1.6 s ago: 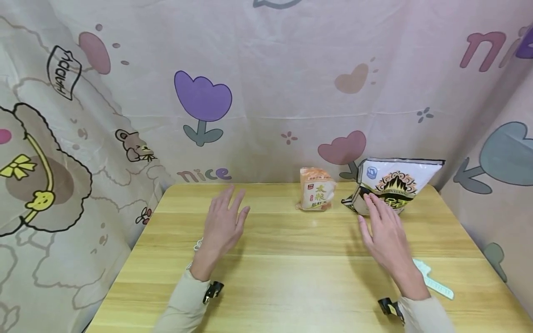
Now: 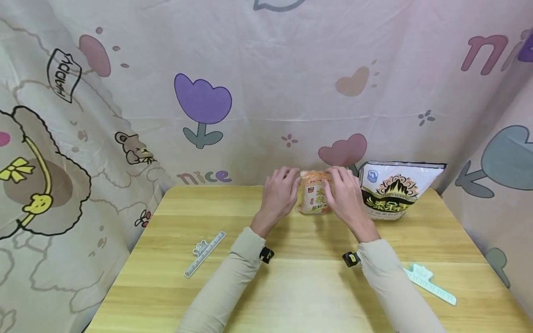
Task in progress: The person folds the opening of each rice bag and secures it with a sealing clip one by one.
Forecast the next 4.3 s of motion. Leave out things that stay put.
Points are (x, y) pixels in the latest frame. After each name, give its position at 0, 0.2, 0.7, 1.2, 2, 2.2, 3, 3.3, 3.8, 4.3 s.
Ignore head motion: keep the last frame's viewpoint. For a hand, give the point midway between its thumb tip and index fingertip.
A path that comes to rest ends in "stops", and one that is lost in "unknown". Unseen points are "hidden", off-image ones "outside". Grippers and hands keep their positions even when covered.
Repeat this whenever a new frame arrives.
small orange and white rice bag: (314, 193) (313, 193) (313, 194) (312, 197) (296, 213) (292, 218) (287, 224) (288, 224) stops
left hand: (295, 175) (298, 174) (303, 175) (302, 183) (285, 200) (281, 203) (274, 205) (275, 205) (288, 207) (287, 207)
right hand: (322, 177) (320, 175) (319, 176) (317, 183) (301, 202) (298, 206) (290, 208) (291, 208) (292, 210) (296, 213)

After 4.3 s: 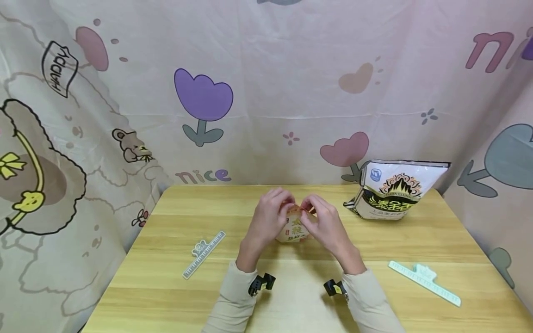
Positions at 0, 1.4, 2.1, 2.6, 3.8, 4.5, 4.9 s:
right hand: (299, 213) (292, 210) (301, 216) (306, 219) (310, 223) (291, 210) (292, 212)

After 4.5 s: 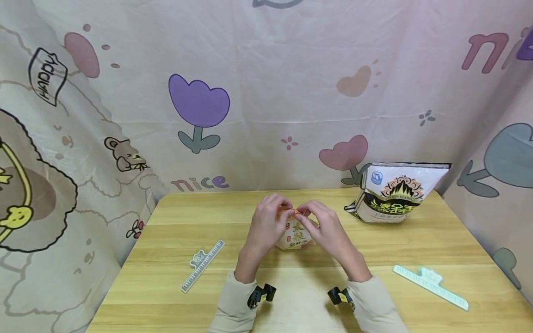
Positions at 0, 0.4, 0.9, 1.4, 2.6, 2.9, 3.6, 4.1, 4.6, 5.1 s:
right hand: (292, 217) (293, 218) (298, 221) (310, 227) (314, 230) (315, 231) (324, 234) (338, 236) (351, 242) (364, 250)

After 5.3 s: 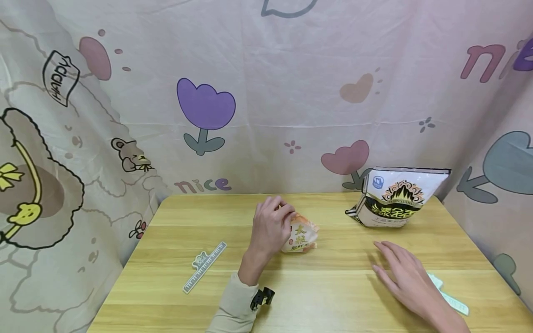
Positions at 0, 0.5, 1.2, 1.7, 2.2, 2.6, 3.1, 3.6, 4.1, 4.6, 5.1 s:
mint green sealing clip: (437, 290) (437, 290) (437, 290) (437, 290) (425, 283) (425, 284) (427, 284) (428, 282) (428, 281) (426, 277) (418, 270)
right hand: (371, 256) (386, 264) (405, 272) (416, 277) (418, 280) (420, 283) (423, 280) (423, 280) (425, 279) (423, 278) (413, 270)

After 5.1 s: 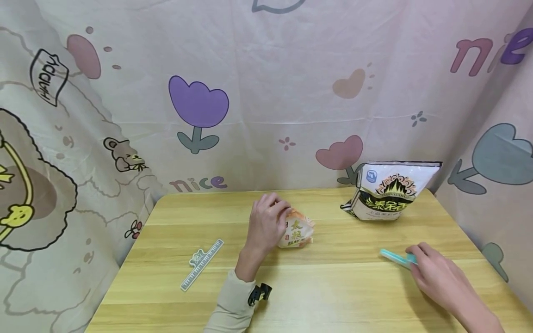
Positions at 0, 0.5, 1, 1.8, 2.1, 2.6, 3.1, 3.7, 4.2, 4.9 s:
mint green sealing clip: (409, 261) (401, 253) (395, 248) (382, 238) (375, 235) (366, 230) (359, 221) (347, 215) (338, 209) (325, 207)
right hand: (406, 262) (398, 254) (393, 248) (379, 238) (372, 235) (363, 230) (357, 221) (345, 214) (336, 209) (327, 205)

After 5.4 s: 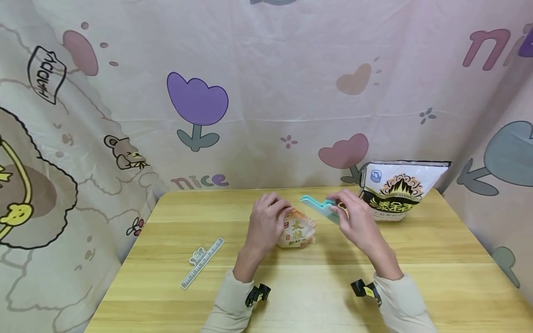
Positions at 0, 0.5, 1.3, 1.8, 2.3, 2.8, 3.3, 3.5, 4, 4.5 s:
mint green sealing clip: (322, 208) (314, 212) (307, 214) (301, 215) (300, 216) (300, 215) (299, 215) (298, 215) (298, 215) (293, 212)
left hand: (287, 209) (286, 210) (278, 207) (277, 207) (274, 208) (274, 208) (274, 208) (273, 208) (272, 209) (273, 212)
right hand: (326, 205) (317, 208) (311, 210) (306, 212) (305, 212) (303, 211) (303, 211) (303, 211) (300, 212) (290, 214)

